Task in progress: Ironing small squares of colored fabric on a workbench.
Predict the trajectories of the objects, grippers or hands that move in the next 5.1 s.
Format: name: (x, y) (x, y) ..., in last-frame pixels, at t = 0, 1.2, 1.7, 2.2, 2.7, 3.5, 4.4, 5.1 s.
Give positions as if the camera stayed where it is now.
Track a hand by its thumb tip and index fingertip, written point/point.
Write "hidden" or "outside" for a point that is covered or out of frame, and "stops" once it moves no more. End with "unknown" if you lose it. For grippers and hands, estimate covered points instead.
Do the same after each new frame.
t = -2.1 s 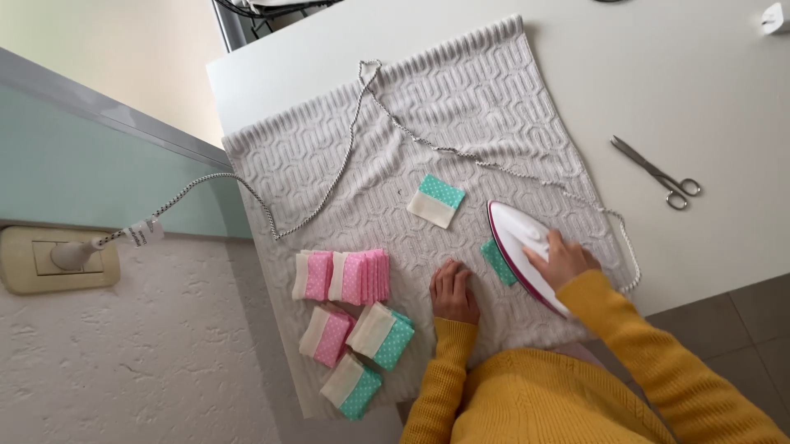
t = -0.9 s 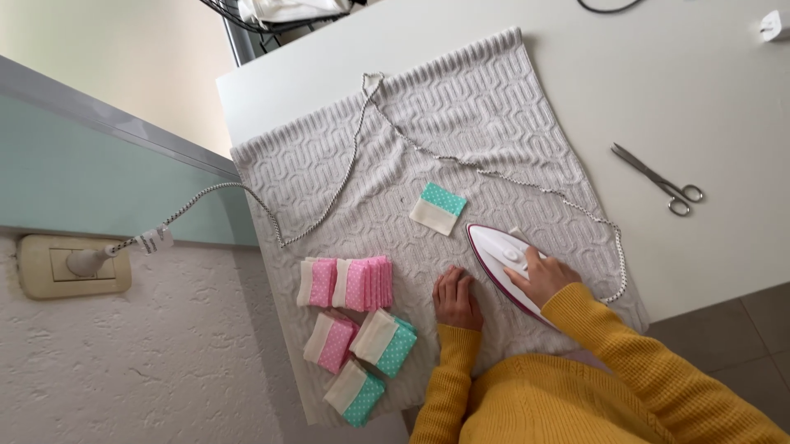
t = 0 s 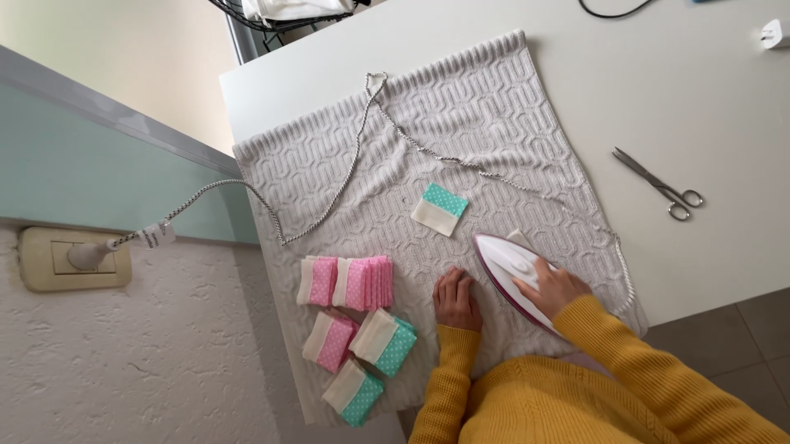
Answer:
white and magenta iron: (520, 279) (536, 261) (525, 270) (523, 276) (522, 277) (580, 252) (585, 248) (512, 257)
teal and cream fabric square: (518, 239) (518, 239) (518, 239) (518, 239) (518, 239) (550, 244) (521, 251) (500, 262)
left hand: (466, 292)/(469, 278) (476, 267)/(473, 256) (463, 265)/(466, 258) (461, 267)/(466, 255) (462, 265)/(463, 253) (502, 254)/(492, 249) (517, 283)/(518, 277) (471, 304)/(472, 299)
right hand: (517, 280)/(538, 268) (531, 256)/(555, 250) (519, 269)/(538, 260) (518, 280)/(537, 265) (519, 280)/(537, 270) (577, 246)/(604, 241) (585, 244)/(604, 232) (501, 269)/(516, 246)

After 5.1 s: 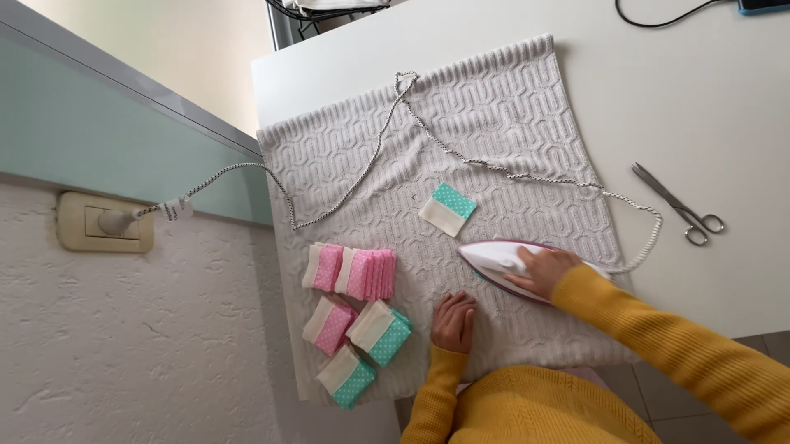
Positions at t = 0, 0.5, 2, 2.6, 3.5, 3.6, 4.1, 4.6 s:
white and magenta iron: (518, 266) (521, 279) (528, 288) (533, 266) (538, 293) (527, 290) (534, 290) (515, 276)
teal and cream fabric square: (494, 268) (474, 275) stops
left hand: (470, 307)/(472, 302) (460, 305)/(462, 304) (467, 293)/(465, 282) (481, 301)/(479, 280) (475, 295)/(474, 276) (474, 295)/(474, 277) (474, 296)/(463, 273) (460, 293)/(453, 275)
right hand: (505, 277)/(524, 257) (511, 290)/(527, 269) (515, 294)/(534, 280) (531, 261)/(552, 251) (545, 298)/(563, 282) (535, 296)/(554, 279) (544, 296)/(560, 276) (521, 281)/(543, 267)

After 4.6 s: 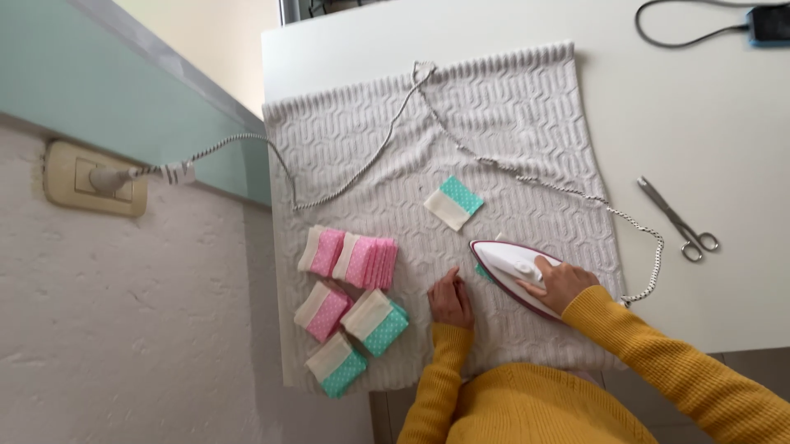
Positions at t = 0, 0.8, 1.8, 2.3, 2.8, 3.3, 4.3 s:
white and magenta iron: (522, 275) (575, 247) (581, 238) (597, 228) (597, 228) (597, 228) (592, 253)
teal and cream fabric square: (483, 271) (512, 264) (460, 197) (402, 238) (393, 233) (446, 209) (448, 211)
teal and cream fabric square: (453, 202) (453, 202) (453, 202) (455, 204) (436, 200) (448, 206) hidden
left hand: (459, 289)/(454, 270) (493, 252)/(477, 250) (446, 190)/(436, 188) (382, 252)/(385, 242) (372, 245)/(380, 235) (423, 205)/(427, 199) (387, 335)/(378, 322)
right hand: (520, 281)/(543, 268) (569, 248)/(589, 232) (563, 247)/(596, 229) (442, 192)/(433, 187) (439, 188)/(441, 183) (457, 203)/(465, 183) (606, 254)/(628, 238)

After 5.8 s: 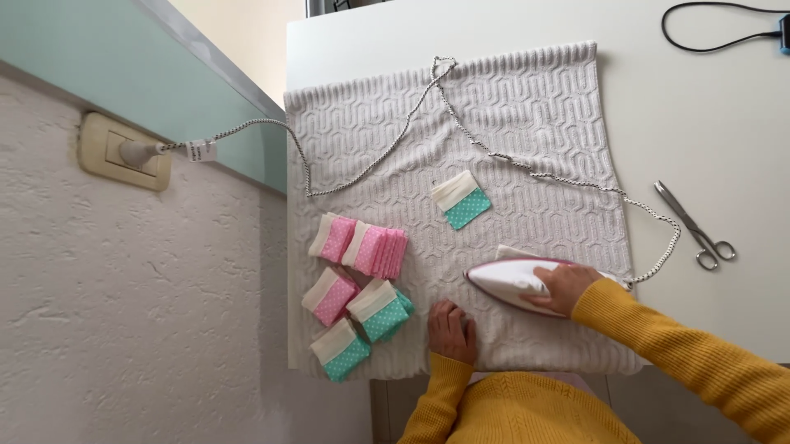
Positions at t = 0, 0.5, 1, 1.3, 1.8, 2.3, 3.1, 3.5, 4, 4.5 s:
white and magenta iron: (526, 284) (513, 277) (536, 283) (521, 288) (535, 299) (524, 294) (511, 276) (571, 261) (605, 261) (608, 261)
teal and cream fabric square: (509, 253) (509, 253) (509, 253) (509, 253) (509, 253) (509, 253) (511, 267) (512, 273) (517, 270) (503, 253)
left hand: (471, 320)/(461, 310) (470, 321)/(450, 301) (506, 314)/(469, 301) (503, 313)/(468, 299) (504, 316)/(468, 301) (503, 314)/(466, 299) (503, 314)/(467, 299) (499, 269)/(479, 261) (502, 258)/(490, 256) (587, 314)/(586, 302)
right hand: (523, 301)/(539, 284) (506, 287)/(527, 270) (525, 274)/(545, 257) (508, 285)/(524, 260) (525, 291)/(535, 265) (521, 288)/(538, 269) (518, 276)/(537, 254) (568, 252)/(586, 234) (596, 257)/(614, 241) (597, 261)/(615, 243)

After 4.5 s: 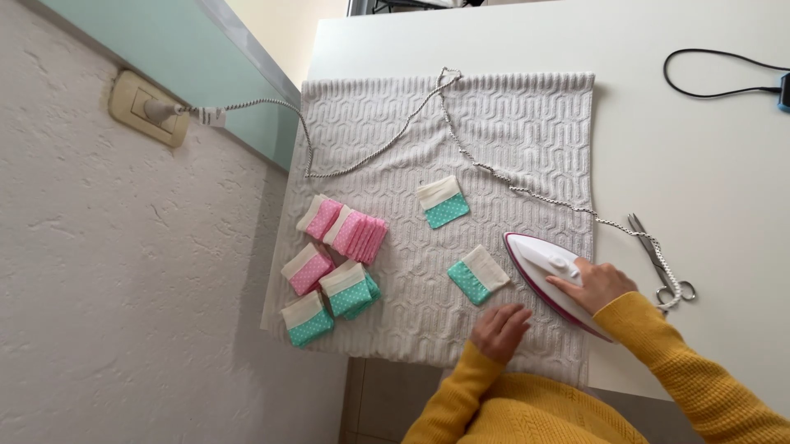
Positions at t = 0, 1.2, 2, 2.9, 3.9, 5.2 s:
white and magenta iron: (554, 276) (466, 279) (477, 290) (484, 301) (473, 280) (550, 281)
left hand: (528, 323)/(528, 311) (423, 303)/(419, 285) (434, 299)/(410, 273) (433, 300)/(409, 274) (433, 300)/(409, 274) (471, 253)/(463, 252)
right hand: (553, 280)/(576, 267) (464, 283)/(488, 276) (472, 289)/(490, 272) (483, 306)/(504, 293) (473, 283)/(493, 272) (550, 276)/(574, 274)

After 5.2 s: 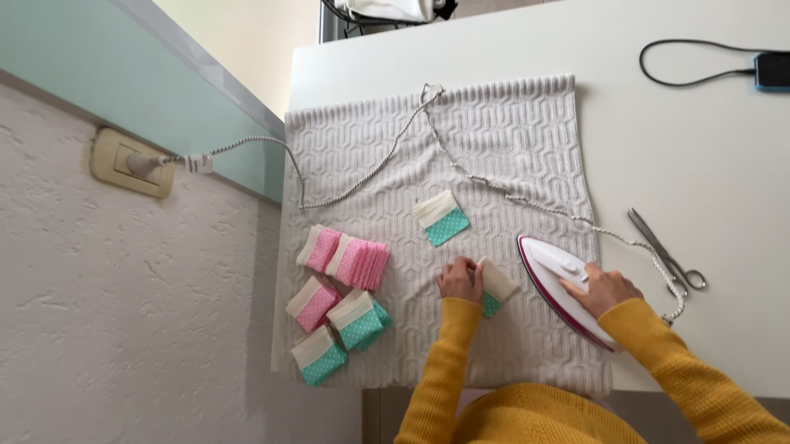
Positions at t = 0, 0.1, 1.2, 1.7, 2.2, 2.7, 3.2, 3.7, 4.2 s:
white and magenta iron: (563, 285) (563, 285) (568, 278) (569, 271) (512, 294) (502, 309) (526, 302) (569, 268) (561, 263)
teal and cream fabric square: (495, 287) (488, 281) (435, 221) stops
teal and cream fabric square: (355, 318) (355, 318) (354, 318) (479, 300) (486, 319) (486, 319) (486, 319) (496, 308) (500, 298)
left hand: (480, 266)/(471, 265) (475, 260)/(467, 259) (367, 329)/(363, 316) (496, 309)/(498, 296) (490, 358)/(483, 343) (452, 354)/(457, 358) (460, 310)/(452, 298) (481, 293)/(468, 285) (502, 319)/(501, 313)
right hand: (563, 281)/(586, 275) (563, 280)/(586, 275) (564, 276)/(592, 267) (566, 271)/(593, 259) (512, 307)/(526, 286) (502, 323)/(515, 298) (525, 309)/(541, 287) (570, 269)/(590, 254) (562, 269)/(584, 248)

